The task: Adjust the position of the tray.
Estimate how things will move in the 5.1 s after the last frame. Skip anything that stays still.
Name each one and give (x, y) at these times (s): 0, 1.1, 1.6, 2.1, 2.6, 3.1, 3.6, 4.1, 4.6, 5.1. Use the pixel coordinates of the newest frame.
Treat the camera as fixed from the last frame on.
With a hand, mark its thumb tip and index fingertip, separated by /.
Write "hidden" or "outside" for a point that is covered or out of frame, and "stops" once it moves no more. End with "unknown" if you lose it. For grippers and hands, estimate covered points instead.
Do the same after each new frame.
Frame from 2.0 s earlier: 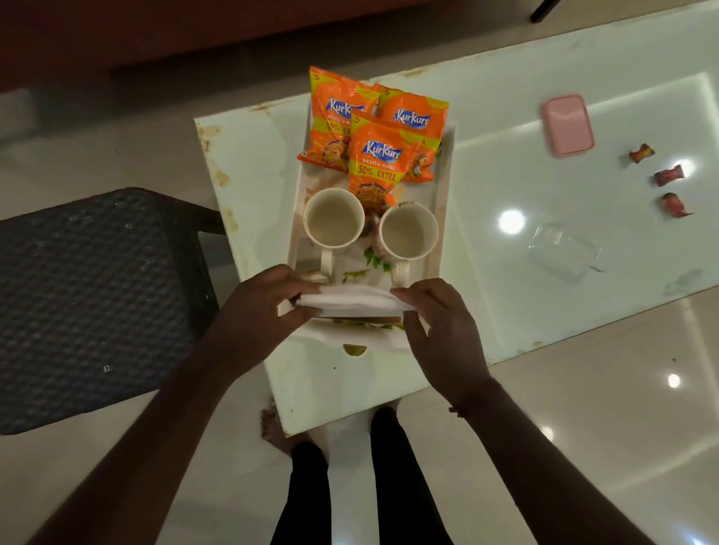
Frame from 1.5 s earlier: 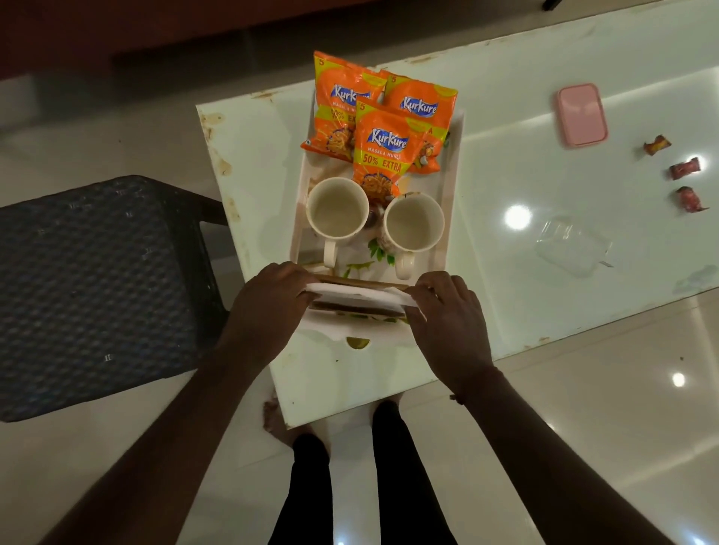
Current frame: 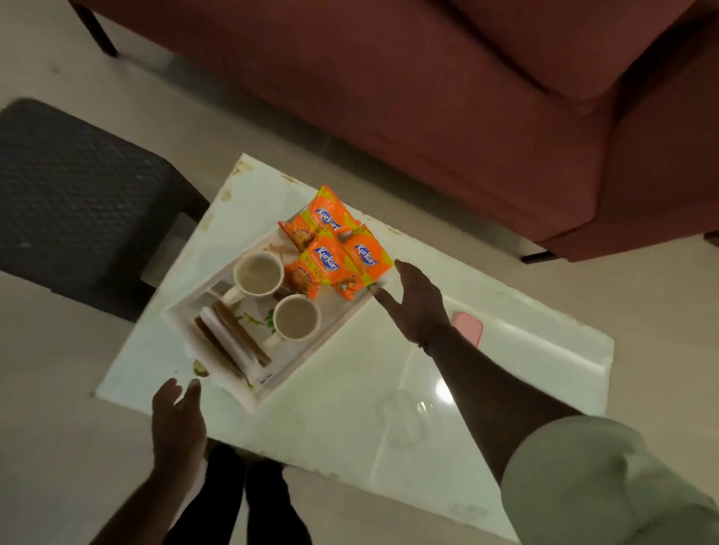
white serving tray: (275, 303) (279, 308) (297, 283) (321, 278) (329, 283) (332, 283) (325, 286) stops
right hand: (374, 289)/(399, 261) (360, 228)/(357, 239) (401, 253)/(392, 255) (425, 304)/(414, 300) (422, 315)/(411, 313) (429, 321)/(417, 327) (389, 369)/(439, 345) (410, 454)/(487, 418) (507, 484)/(575, 439) (558, 516)/(612, 460)

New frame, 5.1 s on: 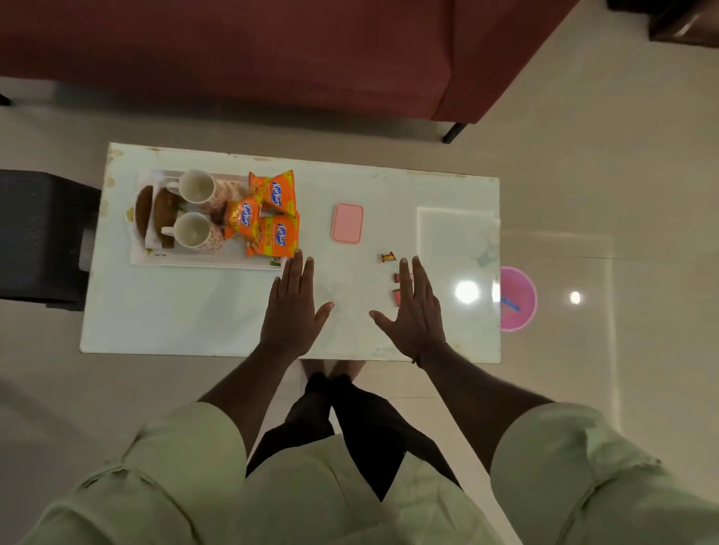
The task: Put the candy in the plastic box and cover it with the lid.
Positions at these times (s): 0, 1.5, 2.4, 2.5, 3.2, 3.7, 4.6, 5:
clear plastic box: (303, 301) (303, 301) (335, 290) (337, 291) (336, 287) stops
pink plastic lid: (347, 222) (347, 222) (347, 222) (347, 222) (346, 222) (348, 216) (334, 281) (336, 281)
wrapped candies: (394, 276) (394, 276) (378, 268) (370, 266) (336, 287) (336, 287) hidden hidden
left hand: (332, 303)/(308, 262) (339, 313)/(317, 268) (336, 317)/(322, 268) (335, 317)/(325, 268) (334, 308)/(327, 259) (334, 303)/(326, 251) (316, 277)/(314, 273) (318, 277)/(316, 276)
right hand: (373, 312)/(405, 261) (376, 286)/(414, 261) (370, 277)/(371, 273) (358, 274)/(359, 270) (344, 229)/(351, 215) (331, 228)/(347, 213) (346, 280)/(343, 280) (347, 279)/(345, 279)

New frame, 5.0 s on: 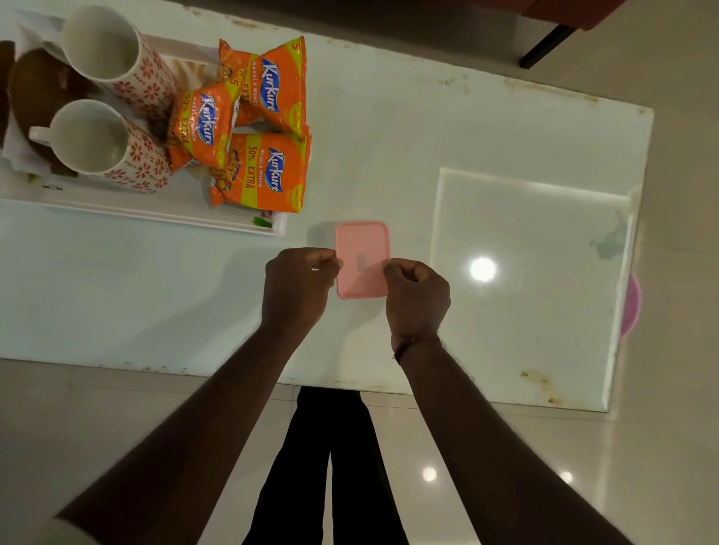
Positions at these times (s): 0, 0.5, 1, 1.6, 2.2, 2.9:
clear plastic box: (362, 267) (362, 263) (361, 262) (361, 265) (360, 251) (356, 201)
pink plastic lid: (363, 260) (362, 258) (360, 260) (360, 264) (359, 250) (355, 199)
left hand: (338, 254)/(333, 251) (340, 258)/(333, 248) (332, 216)/(336, 225) (332, 233)/(328, 237) (336, 266)/(336, 276) (334, 215)/(333, 225)
right hand: (390, 263)/(385, 262) (382, 263)/(384, 258) (399, 209)/(388, 236) (407, 213)/(383, 248) (379, 247)/(382, 279) (371, 194)/(377, 231)

